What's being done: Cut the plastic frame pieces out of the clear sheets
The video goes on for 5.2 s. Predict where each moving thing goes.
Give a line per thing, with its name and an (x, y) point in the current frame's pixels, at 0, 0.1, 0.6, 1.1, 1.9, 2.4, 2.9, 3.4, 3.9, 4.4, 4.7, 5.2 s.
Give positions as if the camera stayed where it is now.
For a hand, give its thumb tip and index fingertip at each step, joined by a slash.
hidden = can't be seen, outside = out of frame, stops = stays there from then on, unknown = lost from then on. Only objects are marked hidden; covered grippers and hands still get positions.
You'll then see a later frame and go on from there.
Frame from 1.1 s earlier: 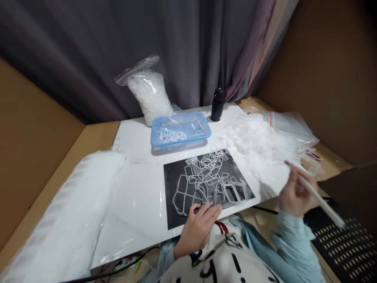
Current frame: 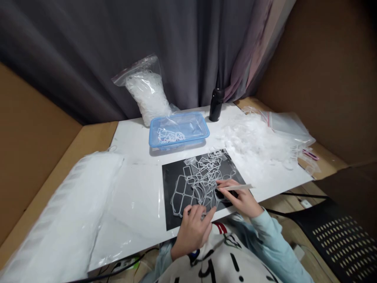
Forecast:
white craft knife: (236, 188) (228, 185) (239, 189) (238, 198) (237, 222) (248, 200) (241, 215) (243, 217) (293, 189) (252, 185) (248, 195) (250, 198)
left hand: (209, 219)/(215, 208) (209, 219)/(213, 207) (207, 219)/(217, 202) (208, 219)/(215, 204) (206, 220)/(215, 206) (206, 220)/(215, 205) (206, 220)/(215, 205) (207, 219)/(216, 205) (206, 219)/(215, 205) (208, 219)/(214, 206) (213, 220)/(218, 207) (210, 214)/(221, 201)
right hand: (221, 190)/(217, 190) (216, 188)/(212, 189) (224, 193)/(221, 195) (223, 201)/(219, 202) (221, 207)/(213, 200) (227, 198)/(223, 199) (223, 208)/(216, 206) (226, 197)/(218, 192) (267, 168)/(265, 161) (235, 186)/(228, 185) (233, 198)/(229, 199) (233, 199)/(228, 200)

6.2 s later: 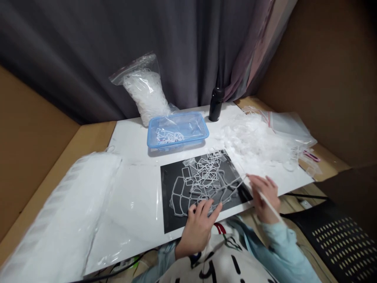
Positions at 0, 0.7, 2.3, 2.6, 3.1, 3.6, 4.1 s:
white craft knife: (270, 206) (258, 196) hidden outside (251, 179) (245, 177) (224, 183)
large white plastic lattice frame: (201, 196) (200, 195) hidden (291, 129) stops
left hand: (206, 220)/(221, 205) (206, 223)/(217, 216) (171, 209)/(174, 200) (172, 209)/(174, 200) (173, 207)/(178, 200) (174, 207)/(180, 201) (192, 195)/(199, 194)
right hand: (252, 186)/(247, 179) (243, 183)/(234, 174) unknown

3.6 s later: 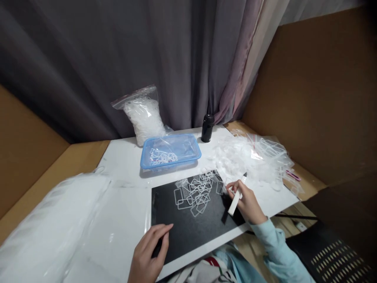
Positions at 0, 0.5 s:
white craft knife: (236, 198) (217, 205)
left hand: (165, 236)/(172, 228) (185, 221)/(191, 218)
right hand: (228, 191)/(235, 194) (214, 204)/(217, 203)

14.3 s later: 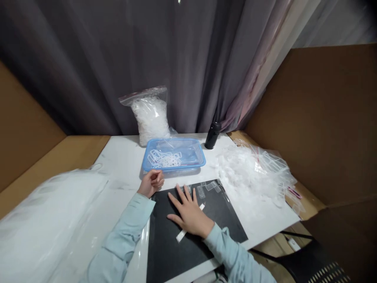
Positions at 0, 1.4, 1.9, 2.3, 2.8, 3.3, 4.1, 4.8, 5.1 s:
clear plastic scraps: (209, 188) (219, 187) (210, 186) (214, 189) (220, 191) (235, 193) (237, 197) (251, 144) hidden
right hand: (169, 216)/(169, 194) (193, 191)/(190, 179) (204, 186)/(199, 184) (211, 186)/(209, 187) (216, 189)/(219, 188) (234, 197)/(233, 195) (243, 211)/(242, 206) (246, 147)/(245, 145) (245, 149)/(244, 146)

